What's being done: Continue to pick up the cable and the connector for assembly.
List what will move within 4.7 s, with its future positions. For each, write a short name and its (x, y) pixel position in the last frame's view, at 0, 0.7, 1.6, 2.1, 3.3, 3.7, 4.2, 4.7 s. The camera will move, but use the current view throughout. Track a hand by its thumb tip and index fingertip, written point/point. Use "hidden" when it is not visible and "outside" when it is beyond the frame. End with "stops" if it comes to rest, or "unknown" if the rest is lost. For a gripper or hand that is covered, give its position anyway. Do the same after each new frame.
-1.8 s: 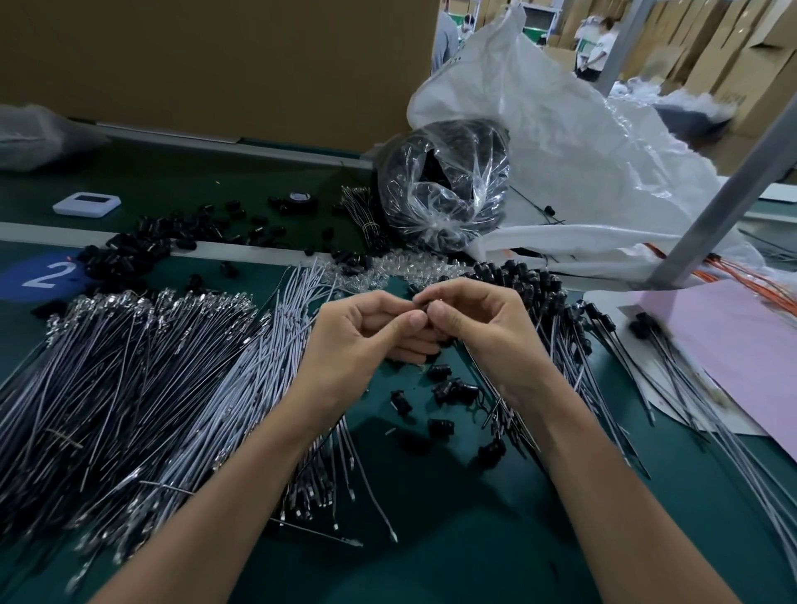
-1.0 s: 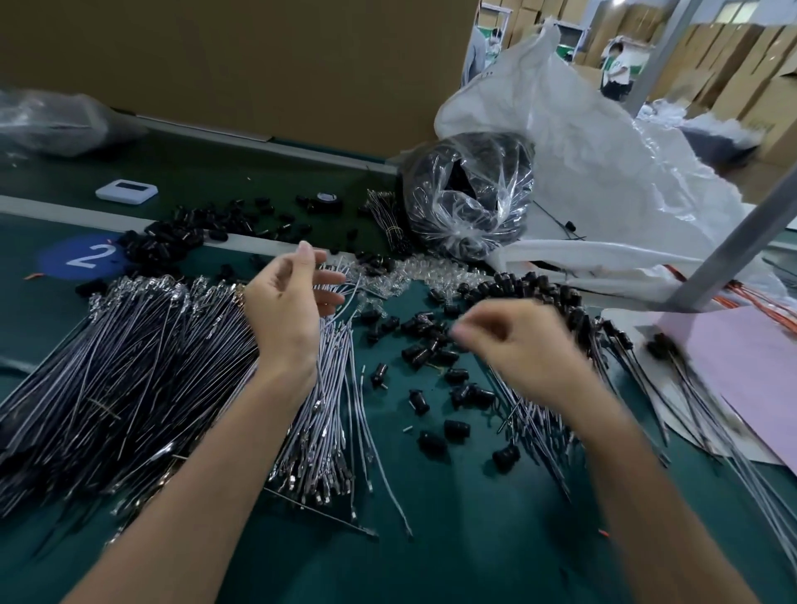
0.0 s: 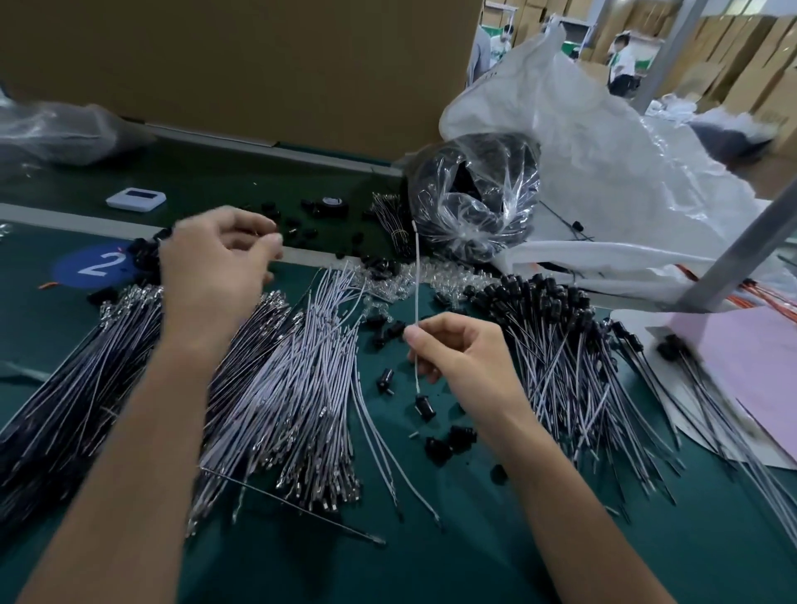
light grey wire: (416, 311) (427, 327) (427, 312) (443, 304) (477, 298) (468, 308) (458, 309) (457, 313)
black wire: hidden hidden (412, 308) (434, 302) (469, 297) (464, 313) (454, 316) (454, 319)
black socket connector: hidden hidden hidden hidden (375, 322) (375, 318) (391, 299) (399, 308)
left hand: (280, 234)/(281, 225) (224, 302)/(217, 297) (436, 323)/(446, 319) (435, 274)/(437, 265) (389, 331)/(384, 306) (381, 328)/(390, 310) (386, 310)/(400, 291) (396, 319)/(410, 298)
right hand: (405, 332)/(403, 341) (423, 323)/(411, 335) (434, 318)/(433, 303) (442, 314)/(438, 310) (475, 304)/(474, 300) (465, 310)/(464, 310) (463, 316)/(458, 316) (462, 317)/(456, 317)

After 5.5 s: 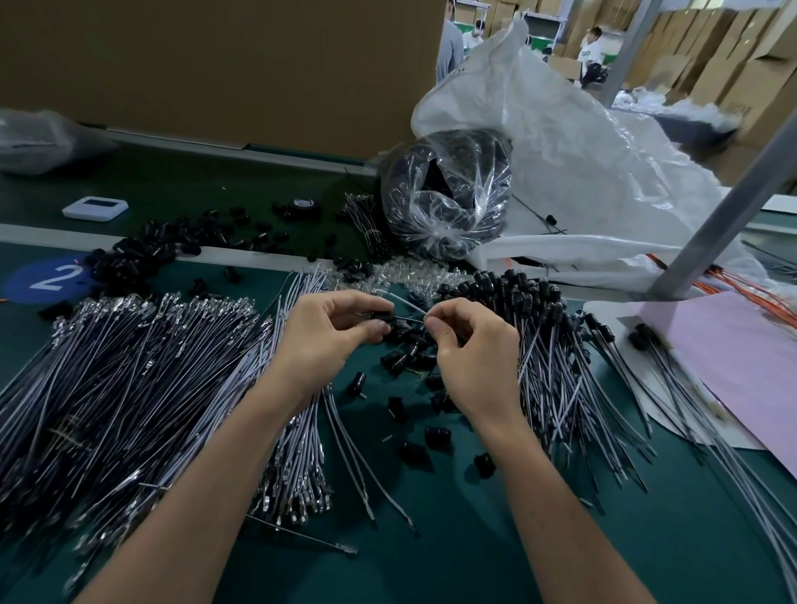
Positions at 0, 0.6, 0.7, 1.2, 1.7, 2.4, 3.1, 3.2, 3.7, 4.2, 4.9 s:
light grey wire: (426, 314) (433, 310) (430, 311) (429, 312) (420, 317) (387, 327) (445, 365) (430, 384) (399, 378) (391, 367) (398, 362)
black wire: (422, 321) (430, 312) (428, 312) (426, 316) (419, 321) (387, 329) (459, 366) (443, 378) (419, 378) (410, 370) (413, 371)
black socket connector: (377, 318) (368, 298) (363, 297) (369, 300) (383, 309) (401, 328) (442, 293) (414, 302) (390, 291) (388, 288) (389, 311)
left hand: (384, 328)/(392, 306) (359, 305)/(361, 293) (356, 302)/(356, 293) (363, 305)/(364, 295) (377, 311)/(379, 301) (393, 318)/(391, 326) (389, 295)/(400, 287) (411, 320)/(419, 298) (393, 309)/(398, 281) (395, 297)/(399, 279) (381, 288)/(388, 276)
right hand: (428, 318)/(424, 319) (440, 315)/(435, 305) (438, 316)/(433, 306) (433, 314)/(429, 307) (426, 315)/(422, 311) (410, 328)/(408, 323) (448, 295)/(441, 279) (418, 307)/(418, 291) (393, 330)/(400, 302) (391, 332)/(384, 335) (388, 332)/(384, 333)

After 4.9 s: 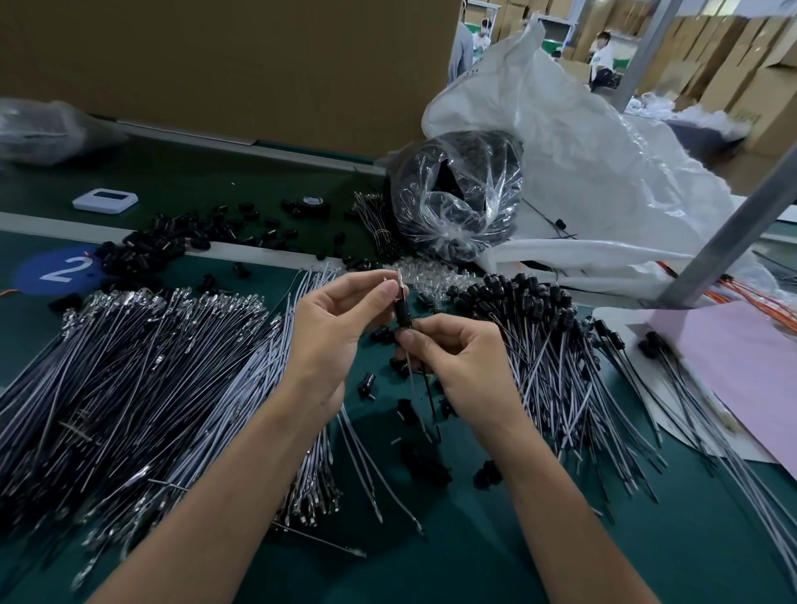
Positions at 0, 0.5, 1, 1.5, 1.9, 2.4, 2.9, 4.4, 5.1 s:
light grey wire: (410, 364) (413, 363) (413, 365) (413, 365) (419, 374) (434, 375) (423, 356) (356, 367) (352, 346)
black wire: (425, 374) (429, 373) (428, 375) (430, 377) (433, 380) (441, 372) (431, 356) (355, 371) hidden
black socket connector: (402, 313) (403, 313) (403, 314) (405, 314) (408, 318) (415, 298) (407, 284) (379, 304) (378, 302)
left hand: (395, 289)/(403, 278) (396, 286)/(400, 275) (393, 290)/(401, 278) (405, 291)/(410, 285) (408, 300)/(412, 295) (429, 318)/(417, 274) (425, 300)/(417, 267) (387, 315)/(385, 309) (378, 310)/(380, 307)
right hand: (399, 333)/(396, 335) (403, 332)/(400, 329) (405, 332)/(401, 329) (404, 326)/(401, 324) (406, 327)/(402, 320) (418, 318)/(415, 311) (411, 321)/(405, 316) (434, 347)/(411, 339) (418, 296)/(402, 286)

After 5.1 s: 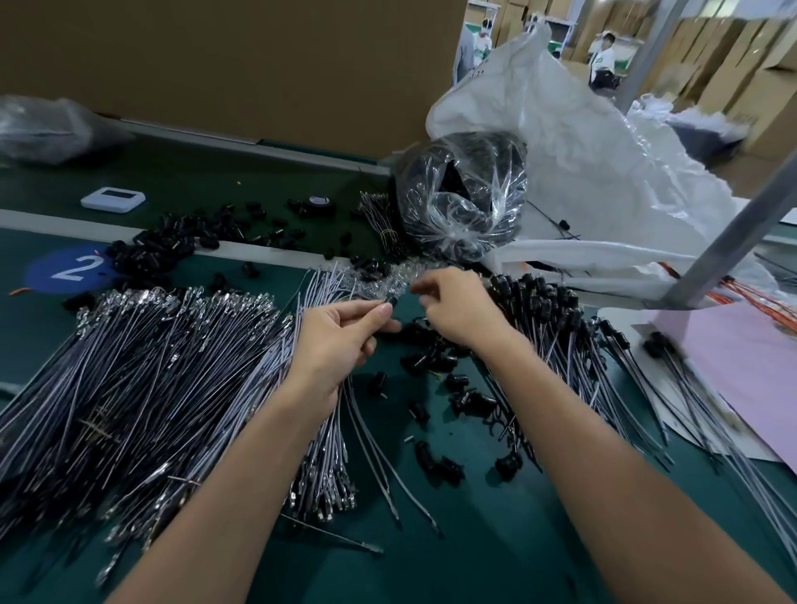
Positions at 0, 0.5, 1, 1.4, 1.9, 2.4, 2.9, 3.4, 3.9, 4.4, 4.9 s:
black socket connector: (390, 301) (395, 308) (409, 324) (413, 327) (421, 328) (429, 330) (564, 267) hidden hidden hidden hidden
small clear bulb: hidden hidden (419, 319) (418, 324) (428, 326) (432, 327) (571, 259) hidden hidden hidden hidden
light grey wire: (371, 461) (371, 461) (371, 461) (371, 461) (371, 461) (371, 461) (371, 461) (371, 461) (369, 438) (441, 326) (442, 335)
left hand: (390, 309)/(391, 307) (396, 314)/(397, 307) (405, 330)/(410, 316) (405, 338)/(414, 320) (410, 334)/(421, 315) (420, 332)/(429, 307) (361, 260)/(396, 270) (272, 240)/(325, 258) (288, 242)/(335, 264) (259, 305)/(255, 291) (210, 335)/(220, 335)
right hand: (427, 296)/(410, 285) (407, 300)/(398, 297) (423, 316)/(415, 306) (423, 324)/(418, 312) (436, 326)/(428, 320) (436, 332)/(429, 318) (575, 254)/(554, 259) (434, 343)/(433, 348) (357, 394)/(376, 412) (442, 321)/(431, 322) (440, 317)/(427, 336)

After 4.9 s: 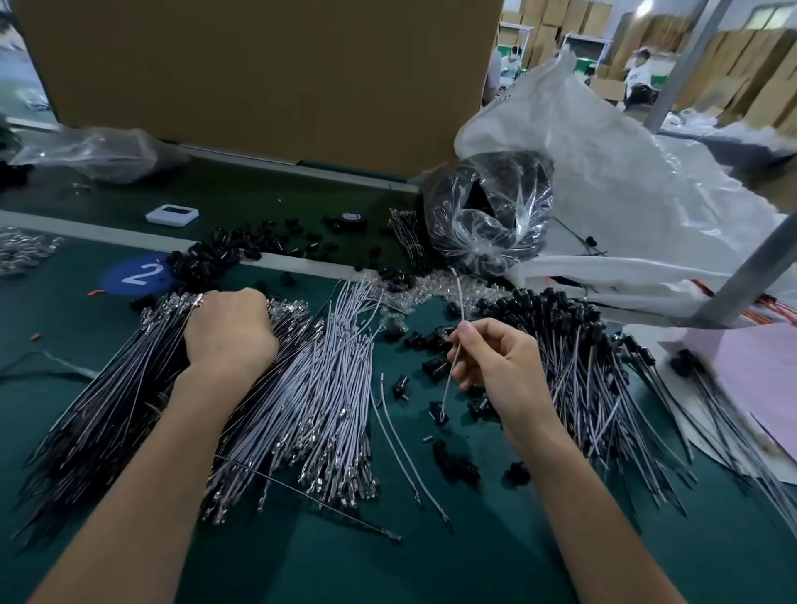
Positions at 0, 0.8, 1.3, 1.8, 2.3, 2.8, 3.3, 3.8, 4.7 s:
light grey wire: (461, 341) (458, 335) (490, 344) (499, 330) (503, 328) (509, 334) (495, 335) (464, 341) (454, 342)
black wire: hidden (406, 252) (483, 329) (495, 334) (499, 325) (502, 333) (487, 337) (454, 342) (450, 345)
black socket connector: hidden (404, 333) (404, 333) (404, 333) (404, 333) (410, 335) (410, 287) (407, 299) (440, 327)
left hand: (252, 336)/(260, 336) (407, 245)/(406, 208) (503, 397)/(518, 376) (517, 405)/(517, 396) (526, 399)/(531, 390) (411, 340)/(403, 324) (404, 299)/(415, 281) (397, 299)/(400, 290) (435, 317)/(441, 311)
right hand: (461, 326)/(448, 343) (452, 333)/(447, 332) (480, 320)/(459, 326) (494, 316)/(487, 311) (497, 311)/(493, 309) (501, 319)/(501, 315) (482, 327)/(481, 327) (455, 339)/(454, 338) (450, 340)/(450, 340)

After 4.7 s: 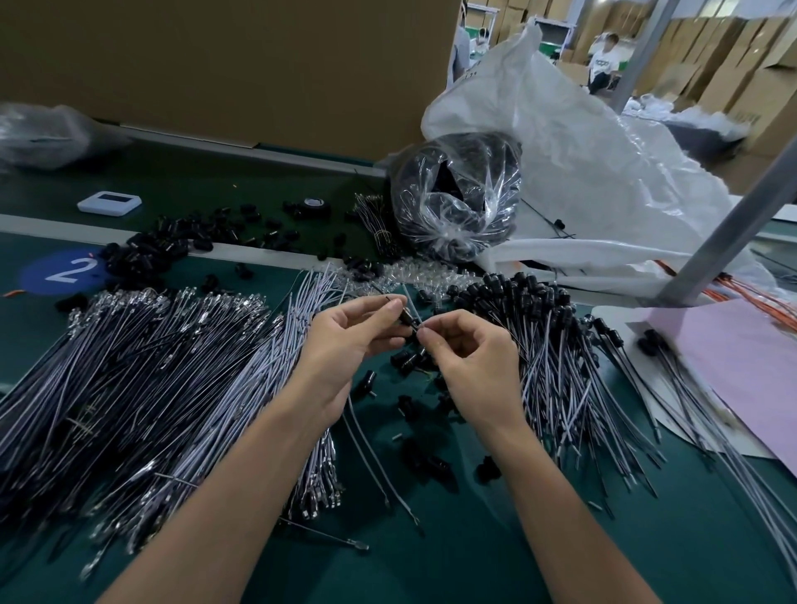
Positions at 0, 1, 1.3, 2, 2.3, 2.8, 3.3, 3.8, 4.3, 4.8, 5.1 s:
light grey wire: (421, 334) (415, 335) (415, 335) (412, 331) (420, 332) (382, 301) (426, 302) (442, 406) (416, 369) stops
black wire: (418, 336) (411, 341) (412, 341) (409, 334) (418, 335) (381, 305) (426, 304) (452, 412) (435, 378) stops
black socket connector: (406, 319) (362, 298) (365, 298) (388, 309) (408, 322) (428, 328) (497, 294) (439, 314) (403, 310) (406, 317) (403, 317)
left hand: (401, 308)/(407, 301) (348, 292)/(353, 283) (352, 293)/(356, 283) (373, 300)/(379, 295) (396, 312)/(399, 302) (349, 283)/(357, 277) (360, 289)/(368, 287) (423, 313)/(437, 310) (405, 295)/(413, 282) (410, 298)/(412, 282) (400, 296)/(399, 285)
right hand: (419, 331)/(418, 331) (423, 337)/(418, 332) (423, 337)/(420, 333) (414, 332)/(421, 345) (413, 334)/(418, 332) (424, 334)/(430, 320) (502, 291)/(480, 287) (411, 333)/(420, 298) (405, 335)/(397, 337) stops

